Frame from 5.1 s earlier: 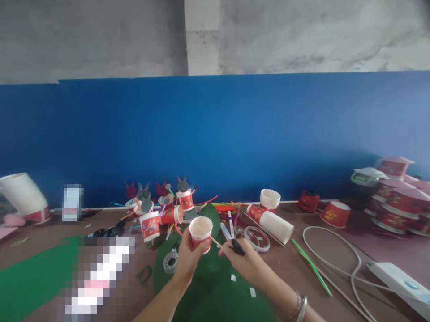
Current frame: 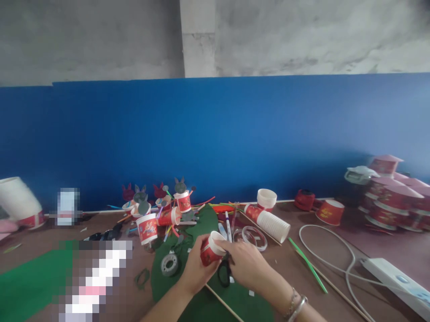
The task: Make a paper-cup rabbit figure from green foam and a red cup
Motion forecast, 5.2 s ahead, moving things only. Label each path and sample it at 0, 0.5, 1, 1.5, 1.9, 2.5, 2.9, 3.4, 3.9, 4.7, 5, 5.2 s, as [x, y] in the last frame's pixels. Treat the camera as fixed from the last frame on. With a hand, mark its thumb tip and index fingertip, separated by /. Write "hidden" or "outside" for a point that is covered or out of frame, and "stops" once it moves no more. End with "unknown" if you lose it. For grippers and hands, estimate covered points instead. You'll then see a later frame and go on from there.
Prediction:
red paper cup: [212, 249] [208, 243] [209, 244] [212, 250] [212, 249] [214, 252] [216, 255] [209, 244] [201, 237] [198, 236] [200, 237] [210, 243]
black-handled scissors: [224, 268] [232, 254] [232, 246] [232, 243] [229, 240] [233, 245] [237, 247] [240, 251] [233, 241] stops
thin wooden stick: [224, 303] [224, 303] [224, 303] [224, 303] [224, 303] [224, 303] [224, 303] [224, 303] [224, 303] [233, 263] [235, 263] [231, 268]
left hand: [220, 258]/[212, 237] [215, 253]/[206, 233] [216, 255]/[206, 233] [220, 261]/[212, 237] [219, 260]/[212, 237] [219, 264]/[215, 239] [219, 266]/[219, 243] [210, 251]/[205, 235] [205, 242]/[198, 232] [203, 238]/[198, 227] [205, 242]/[200, 230] [213, 251]/[206, 235]
right hand: [235, 260]/[217, 242] [238, 254]/[219, 227] [228, 245]/[218, 235] [229, 245]/[220, 244] [227, 246]/[218, 245] [227, 247]/[220, 249] [227, 247]/[223, 253] [231, 247]/[223, 247] [223, 287]/[218, 277] [240, 271]/[231, 275] [240, 269]/[230, 273] [231, 268]/[223, 271]

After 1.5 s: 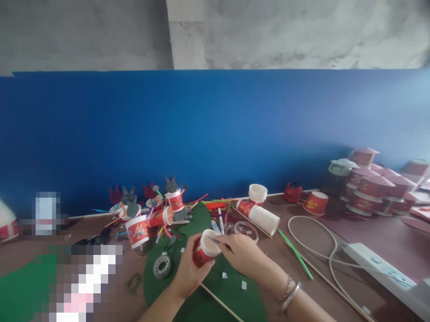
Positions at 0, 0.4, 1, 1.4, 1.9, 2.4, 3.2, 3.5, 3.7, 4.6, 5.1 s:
red paper cup: [206, 249] [205, 247] [208, 250] [209, 253] [202, 242] [194, 237] [190, 236] [192, 236] [203, 242] [199, 241] [207, 247]
black-handled scissors: [223, 245] [220, 243] [225, 246] [228, 249] [232, 252] [223, 258] stops
thin wooden stick: [222, 302] [222, 302] [222, 302] [222, 302] [222, 302] [222, 302] [226, 266] [227, 267] [224, 272] [218, 275] [206, 249]
left hand: [213, 259]/[205, 236] [212, 258]/[205, 236] [212, 261]/[208, 237] [213, 263]/[212, 241] [203, 249]/[198, 233] [198, 241]/[190, 231] [196, 238]/[191, 226] [198, 242]/[193, 229] [206, 250]/[199, 234] [209, 254]/[206, 238] [210, 255]/[204, 235]
right hand: [222, 243]/[213, 241] [220, 244]/[211, 243] [220, 245]/[213, 247] [220, 245]/[216, 251] [224, 244]/[216, 244] [217, 284]/[212, 274] [232, 268]/[224, 272] [232, 266]/[223, 271] [224, 266]/[217, 269] [215, 263]/[212, 267] [211, 259]/[220, 287]

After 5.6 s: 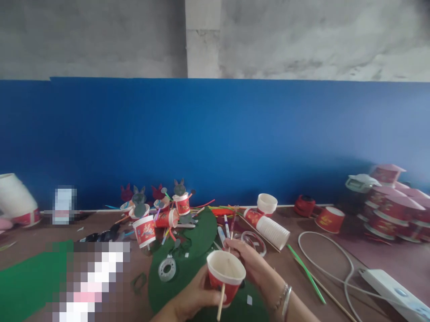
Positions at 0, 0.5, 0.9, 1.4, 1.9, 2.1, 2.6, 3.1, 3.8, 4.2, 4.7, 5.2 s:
red paper cup: [225, 276] [207, 261] [200, 256] [199, 255] [202, 255] [200, 252] [201, 262] [201, 262] [199, 261] [204, 264] [204, 246] [212, 259]
thin wooden stick: [226, 271] [211, 249] [220, 243] [220, 239] [225, 240] [222, 242] [227, 251] [226, 251] [225, 251] [226, 253] [263, 230] [252, 241]
left hand: [225, 300]/[228, 262] [210, 256]/[217, 246] [210, 255]/[208, 242] [208, 255]/[206, 240] [206, 257]/[210, 250] [210, 259]/[205, 243] [212, 281]/[202, 245] [213, 278]/[203, 245] [213, 276]/[209, 251] [216, 281]/[211, 262] [211, 255]/[200, 236] [208, 262]/[205, 241]
right hand: [225, 236]/[226, 247] [226, 239]/[222, 245] [234, 232]/[230, 238] [244, 224]/[241, 230] [244, 224]/[241, 230] [237, 231]/[235, 238] [242, 237]/[239, 245] [242, 236]/[239, 245] [240, 239]/[236, 248] [238, 239]/[235, 248] [262, 219]/[258, 228] [264, 219]/[255, 234]

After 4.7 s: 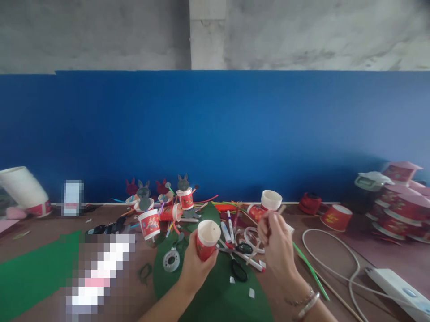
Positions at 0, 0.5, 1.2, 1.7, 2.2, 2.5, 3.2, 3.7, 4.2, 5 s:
red paper cup: [207, 240] [215, 252] [221, 269] [220, 273] [220, 250] [228, 268] [215, 247] stops
thin wooden stick: [267, 225] [257, 235] [243, 249] [241, 251] [260, 238] [259, 237] [241, 257] [247, 264] stops
left hand: [215, 248]/[203, 230] [211, 255]/[209, 235] [217, 267]/[216, 246] [220, 272]/[218, 248] [222, 266]/[220, 241] [226, 285]/[230, 254] [216, 260]/[215, 237] [218, 259]/[216, 239] [219, 261]/[218, 243] [216, 258]/[213, 237]
right hand: [266, 214]/[262, 223] [269, 214]/[260, 228] [256, 224]/[251, 240] [248, 228]/[245, 246] [275, 219]/[265, 234] [279, 210]/[270, 221] [221, 257]/[222, 255] [225, 253]/[227, 256] [230, 259]/[228, 258] [220, 249]/[225, 254]

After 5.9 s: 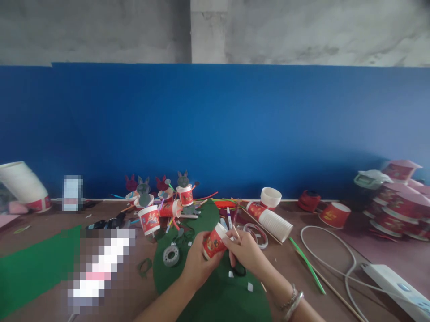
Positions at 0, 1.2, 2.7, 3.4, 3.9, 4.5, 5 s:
thin wooden stick: [249, 258] [237, 257] [246, 258] [246, 261] [246, 261] [235, 260] [233, 261]
left hand: [220, 250]/[213, 235] [215, 253]/[219, 234] [216, 245]/[216, 235] [215, 242]/[217, 234] [214, 241]/[215, 232] [214, 249]/[217, 248] [211, 245]/[212, 250]
right hand: [222, 240]/[224, 245] [215, 248]/[217, 258] [225, 246]/[224, 250] [224, 246]/[226, 251] [222, 243]/[224, 248] [217, 240]/[219, 261] [214, 240]/[216, 263]

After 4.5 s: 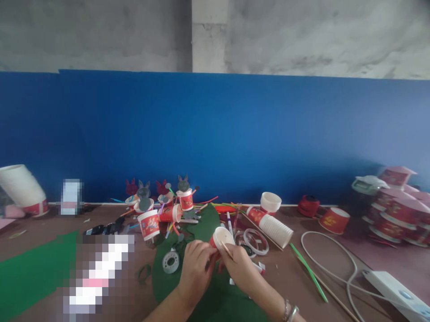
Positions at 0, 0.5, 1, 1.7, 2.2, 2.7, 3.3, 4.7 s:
red paper cup: [220, 241] [220, 241] [218, 243] [211, 244] [214, 261] [214, 261] [214, 261] [225, 274]
thin wooden stick: [236, 266] [234, 267] [243, 278] [246, 251] [236, 251] [237, 252] [234, 256] [238, 266]
left hand: [215, 254]/[218, 254] [211, 250]/[212, 256] [208, 244]/[210, 247] [217, 255]/[209, 233] [220, 269]/[210, 242] [221, 269]/[211, 241] [220, 267]/[213, 243] [231, 287]/[225, 259]
right hand: [218, 246]/[220, 267] [215, 246]/[217, 270] [217, 241]/[220, 260] [253, 220]/[245, 227] [249, 220]/[246, 245] [250, 219]/[248, 246] [242, 227]/[239, 252] [244, 233]/[243, 260]

